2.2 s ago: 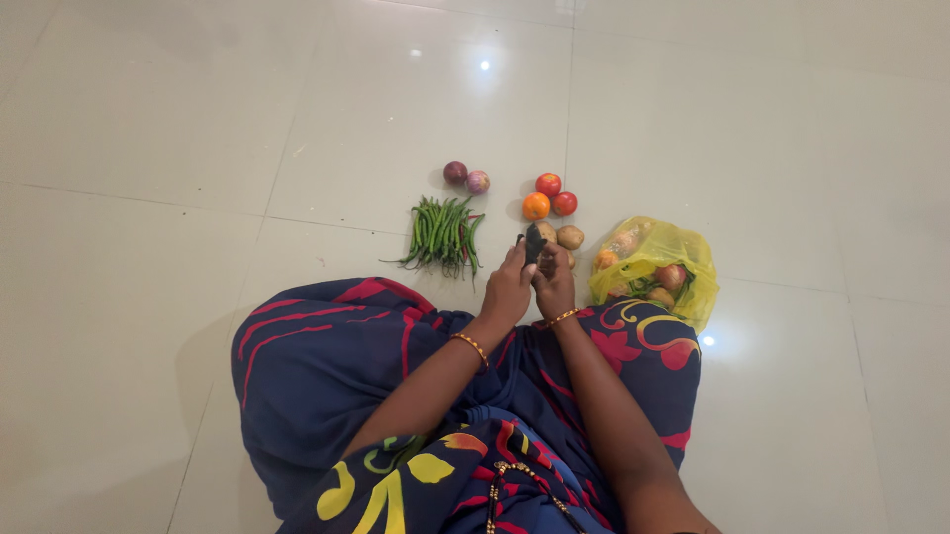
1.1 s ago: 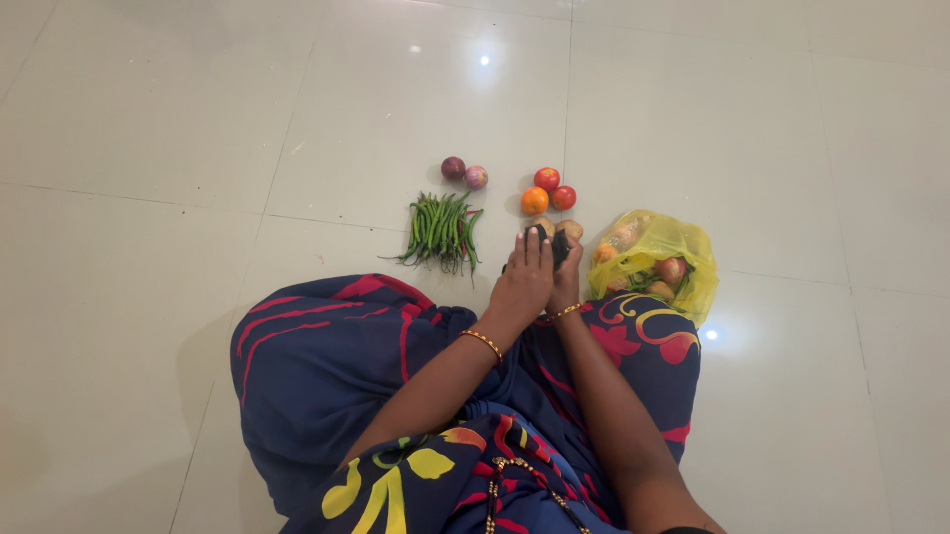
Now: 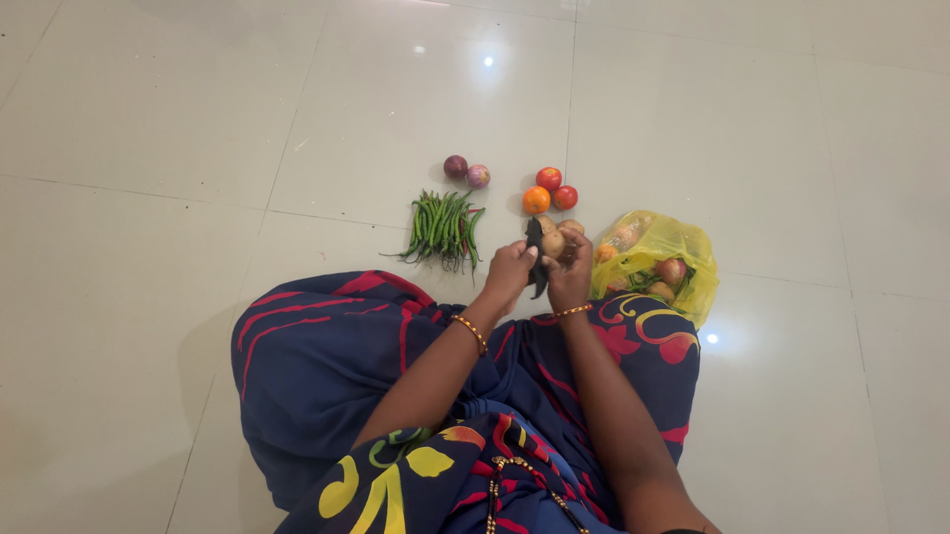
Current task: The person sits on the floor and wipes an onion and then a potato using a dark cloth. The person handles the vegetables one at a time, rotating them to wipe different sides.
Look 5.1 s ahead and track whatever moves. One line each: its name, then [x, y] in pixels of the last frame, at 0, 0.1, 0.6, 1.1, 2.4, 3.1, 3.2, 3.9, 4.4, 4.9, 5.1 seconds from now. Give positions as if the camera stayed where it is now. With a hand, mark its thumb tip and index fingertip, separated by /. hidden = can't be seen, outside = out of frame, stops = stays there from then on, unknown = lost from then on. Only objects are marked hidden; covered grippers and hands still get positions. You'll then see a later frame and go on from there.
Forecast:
dark cloth: [536, 255] [538, 256] [520, 262] [511, 265] [546, 259] [509, 267] [507, 268] [505, 275] [508, 276] stops
small brown potato: [552, 243] [556, 241] [532, 243] [519, 254] [496, 264] [501, 273] [500, 274] hidden hidden hidden [502, 277]
left hand: [535, 248]/[543, 250] [538, 250]/[546, 253] [533, 247]/[530, 247] [519, 254]/[514, 244] [508, 266]/[501, 250] [498, 282]/[500, 259] [501, 282]/[500, 260] [499, 279]/[506, 265] [503, 290]/[509, 266] [500, 288]/[510, 270] [499, 281]/[507, 263]
right hand: [540, 257]/[565, 232] [545, 255]/[570, 230] [549, 256]/[584, 219] [560, 251]/[581, 218] [550, 253]/[560, 234] [519, 282]/[511, 255] [515, 283]/[510, 255] [511, 291]/[509, 270] [512, 285]/[513, 263] [514, 284]/[512, 267] [517, 277]/[519, 261]

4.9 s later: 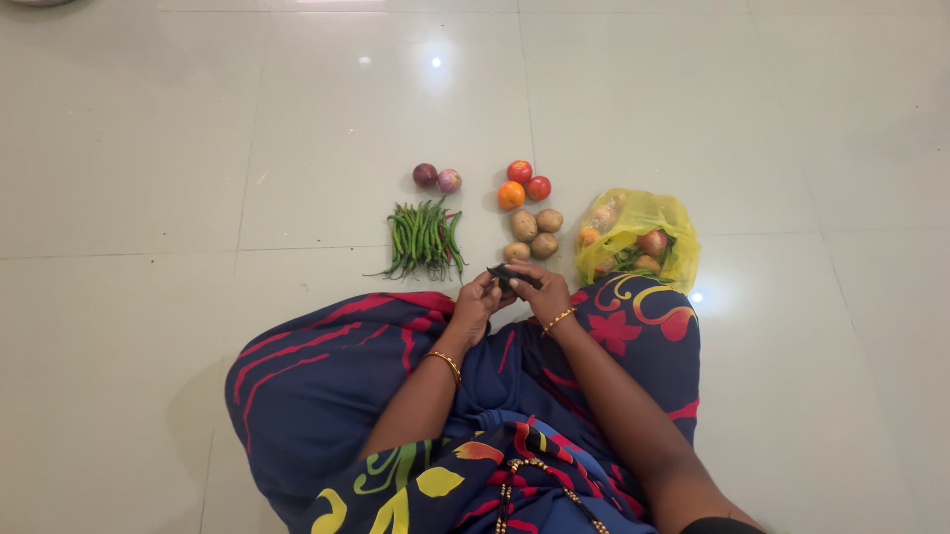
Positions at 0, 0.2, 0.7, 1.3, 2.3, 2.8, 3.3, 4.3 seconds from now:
dark cloth: [509, 277] [511, 270] [530, 245] [478, 222] [506, 251] [502, 244] [494, 252] [498, 256]
small brown potato: hidden [501, 278] [500, 224] hidden [487, 255] [489, 255] [478, 252] [481, 249]
left hand: [501, 289]/[507, 269] [499, 282]/[503, 263] [488, 217]/[497, 204] [497, 234]/[501, 209] [486, 261]/[490, 241] [483, 260]/[492, 239] [482, 248]/[481, 237] [490, 261]/[483, 236]
right hand: [513, 283]/[509, 266] [516, 275]/[514, 259] [547, 246]/[543, 230] [497, 233]/[483, 207] [505, 258]/[507, 236] [507, 251]/[507, 234] [498, 259]/[498, 246] [501, 255]/[500, 235]

